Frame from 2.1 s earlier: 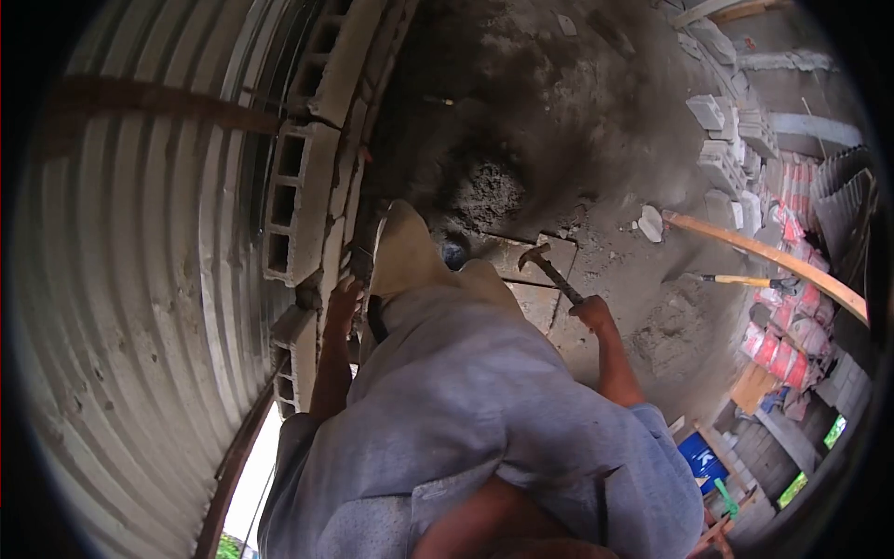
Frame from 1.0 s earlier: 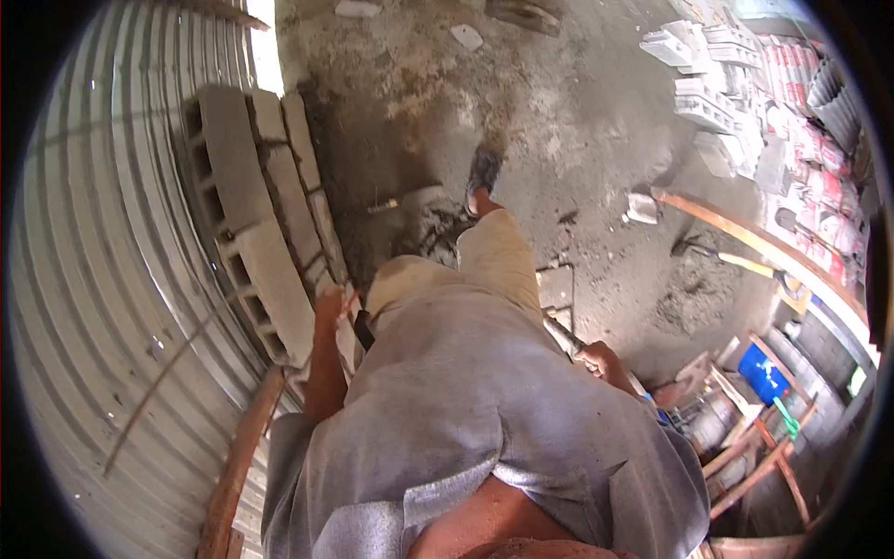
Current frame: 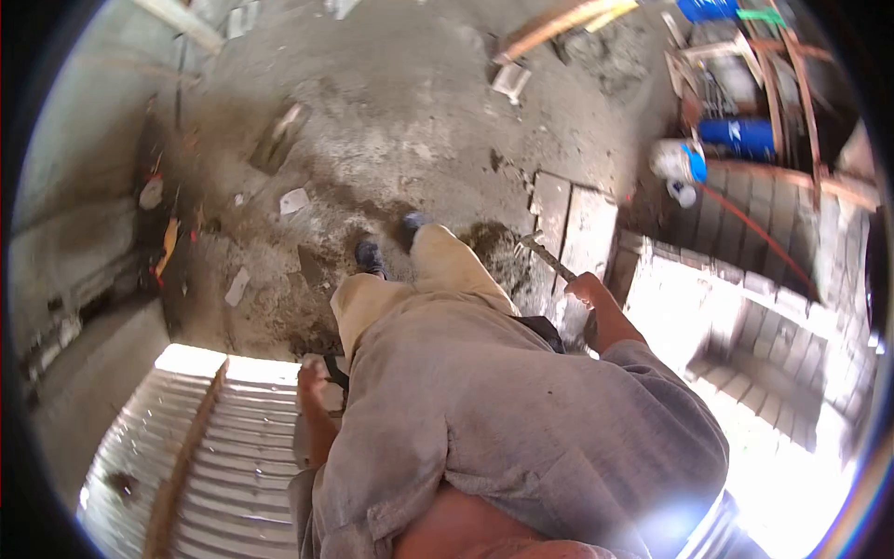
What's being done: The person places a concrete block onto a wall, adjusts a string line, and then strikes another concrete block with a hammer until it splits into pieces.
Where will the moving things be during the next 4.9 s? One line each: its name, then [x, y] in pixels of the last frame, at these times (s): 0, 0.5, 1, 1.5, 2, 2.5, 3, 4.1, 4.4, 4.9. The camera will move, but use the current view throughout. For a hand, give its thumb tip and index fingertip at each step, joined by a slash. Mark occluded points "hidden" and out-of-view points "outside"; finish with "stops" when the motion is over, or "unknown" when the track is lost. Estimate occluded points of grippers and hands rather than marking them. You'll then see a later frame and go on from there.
claw hammer: [550, 261] [529, 353] [518, 337] [564, 278] [571, 255] [548, 247] [563, 236] [509, 325] [516, 321] [527, 311]
left hand: [319, 355]/[319, 353] [247, 238]/[250, 233] [343, 221]/[338, 221] [417, 131]/[407, 129] outside outside outside outside outside outside
right hand: [569, 286]/[571, 288] [538, 378]/[543, 384] [519, 360]/[526, 366] [559, 301]/[558, 311] [563, 275]/[566, 286] [543, 270]/[554, 279] [554, 257]/[560, 269] [499, 339]/[491, 347] [504, 335]/[496, 343] [515, 327]/[514, 335]

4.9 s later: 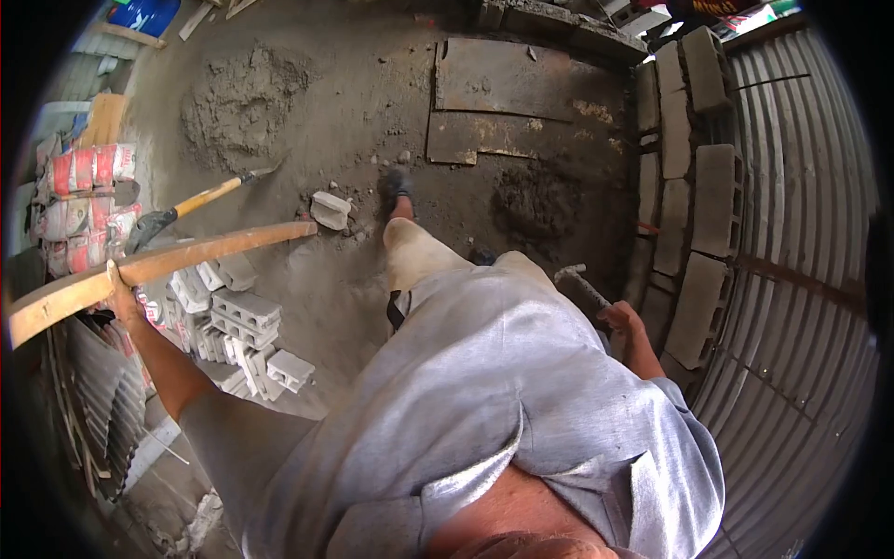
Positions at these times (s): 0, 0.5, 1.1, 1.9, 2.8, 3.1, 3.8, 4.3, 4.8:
claw hammer: [588, 289] [583, 282] [564, 267] [569, 278] [383, 357] [297, 400] [235, 417] [263, 373] [274, 381]
left hand: [111, 257]/[115, 265] [111, 255]/[106, 271] [111, 256]/[109, 269] [125, 252]/[116, 255] [441, 475]/[444, 476] [303, 446]/[315, 427] [228, 425]/[234, 411] [260, 456]/[267, 451] [261, 462]/[266, 461]
right hand: [601, 313]/[608, 318] [598, 303]/[607, 306] [583, 292]/[593, 295] [585, 297]/[596, 302] [415, 367]/[422, 364] [317, 412]/[326, 395] [238, 421]/[245, 411] [269, 382]/[268, 380] [279, 386]/[278, 384]

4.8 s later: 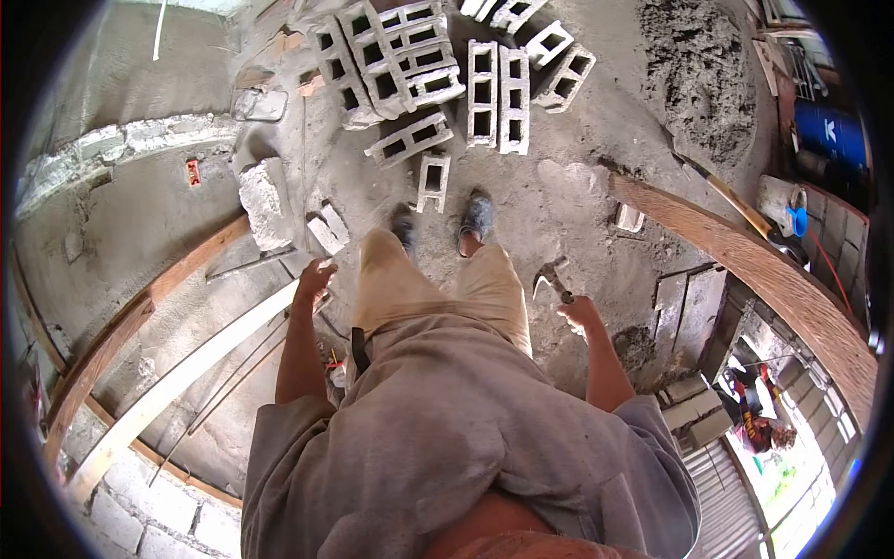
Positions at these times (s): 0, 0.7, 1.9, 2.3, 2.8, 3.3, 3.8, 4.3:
claw hammer: [562, 292] [498, 311] [514, 298] [517, 290] [519, 291] [515, 251] [498, 100] [484, 120]
gray three-hole concrete block: [376, 60] [376, 60] [370, 65] [446, 97] [504, 127] [498, 117] stops
left hand: [336, 262]/[326, 256] [360, 94]/[354, 96] [410, 63]/[394, 64] [463, 54]/[460, 58] [479, 91]/[487, 81] [460, 61]/[466, 44] [456, 64]/[432, 52] [459, 60]/[445, 56]
right hand: [562, 306]/[569, 308] [494, 325]/[497, 334] [506, 306]/[510, 313] [509, 294]/[510, 303] [509, 294]/[512, 301] [503, 250]/[508, 261] [489, 99]/[495, 111] [478, 112]/[484, 120]

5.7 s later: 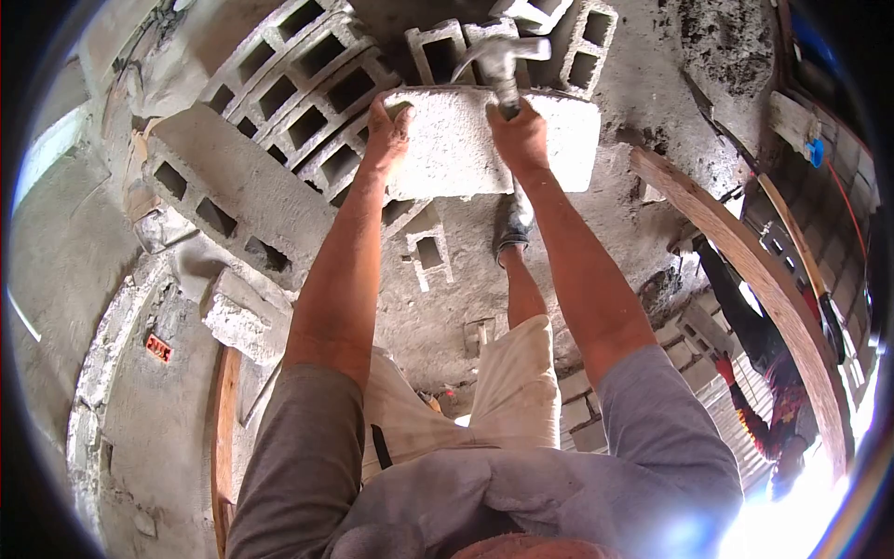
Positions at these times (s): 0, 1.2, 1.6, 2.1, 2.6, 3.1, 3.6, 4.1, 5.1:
claw hammer: [510, 106] [484, 203] [479, 220] [498, 193] [482, 204] [496, 162] [487, 159] [488, 165] [495, 135]
right hand: [487, 106]/[496, 107] [475, 201]/[487, 193] [479, 219]/[488, 215] [478, 189]/[489, 190] [475, 200]/[486, 192] [482, 162]/[496, 165] [481, 162]/[493, 158] [484, 165]/[496, 163] [492, 140]/[502, 134]

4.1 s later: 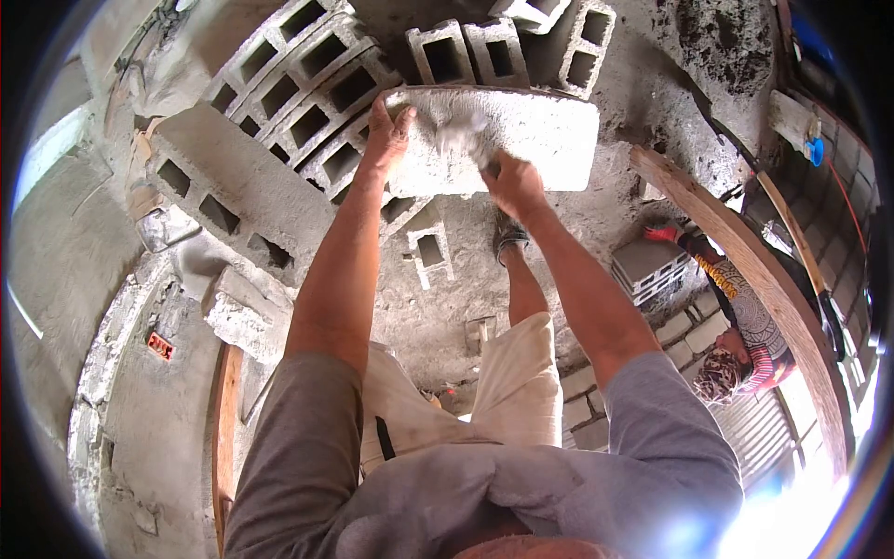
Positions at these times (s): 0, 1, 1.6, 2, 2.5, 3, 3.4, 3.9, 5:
claw hammer: [487, 162] [494, 133] [494, 121] [487, 165] [507, 123] [485, 207] [480, 221] [511, 234] [606, 222]
gray three-hole concrete block: [490, 140] [489, 138] [491, 143] [489, 141] [490, 141] [490, 142] [491, 143] [501, 150] [515, 198]
left hand: [416, 104]/[384, 90] [413, 103]/[386, 85] [414, 105]/[386, 89] [414, 104]/[384, 90] [413, 104]/[390, 89] [416, 105]/[392, 89] [417, 104]/[387, 87] [430, 110]/[386, 90] [431, 196]/[416, 197]
right hand: [484, 163]/[496, 161] [492, 138]/[502, 132] [486, 131]/[498, 122] [483, 163]/[494, 157] [490, 125]/[500, 131] [477, 211]/[483, 202] [475, 223]/[484, 213] [513, 230]/[517, 226] [612, 197]/[601, 202]

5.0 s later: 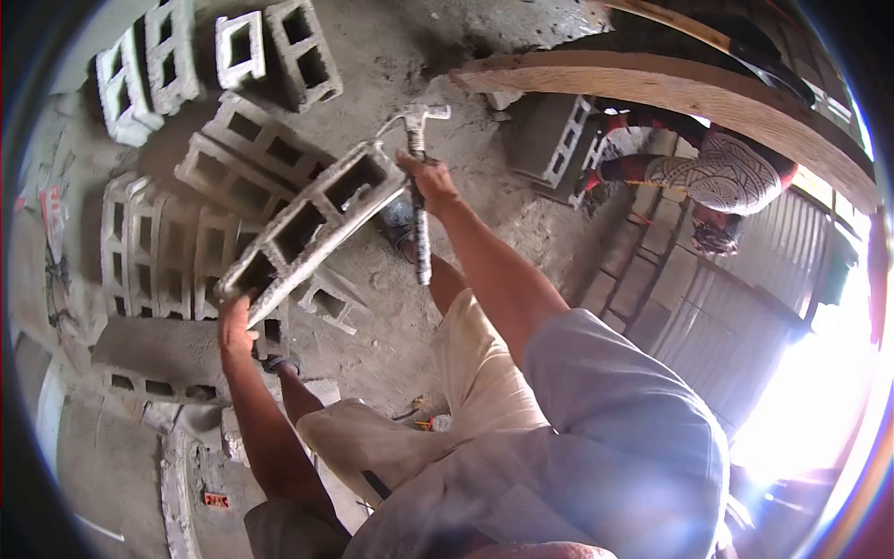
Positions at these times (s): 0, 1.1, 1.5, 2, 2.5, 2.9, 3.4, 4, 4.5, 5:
claw hammer: [418, 175] [401, 175] [394, 220] [333, 232] [287, 212] [259, 230] [252, 209] [273, 230] [292, 273] [270, 226]
gray three-hole concrete block: [313, 229] [274, 211] [292, 232] [272, 249] [267, 238] [265, 240] [268, 239] [266, 238] [290, 224] [283, 237]
left hand: [252, 282]/[254, 286] [240, 287]/[232, 278] [270, 291]/[238, 296] [196, 294]/[190, 295] [190, 270]/[202, 270] [188, 269]/[201, 269] [193, 270]/[204, 270] [189, 267]/[201, 268] [194, 272]/[191, 289] [194, 267]/[205, 270]
right hand: [400, 151]/[401, 161] [386, 163]/[382, 158] [384, 179]/[381, 180] [309, 237]/[329, 239] [269, 225]/[282, 214] [252, 236]/[262, 229] [239, 225]/[253, 222] [265, 237]/[275, 230] [299, 278]/[304, 266] [260, 237]/[271, 230]

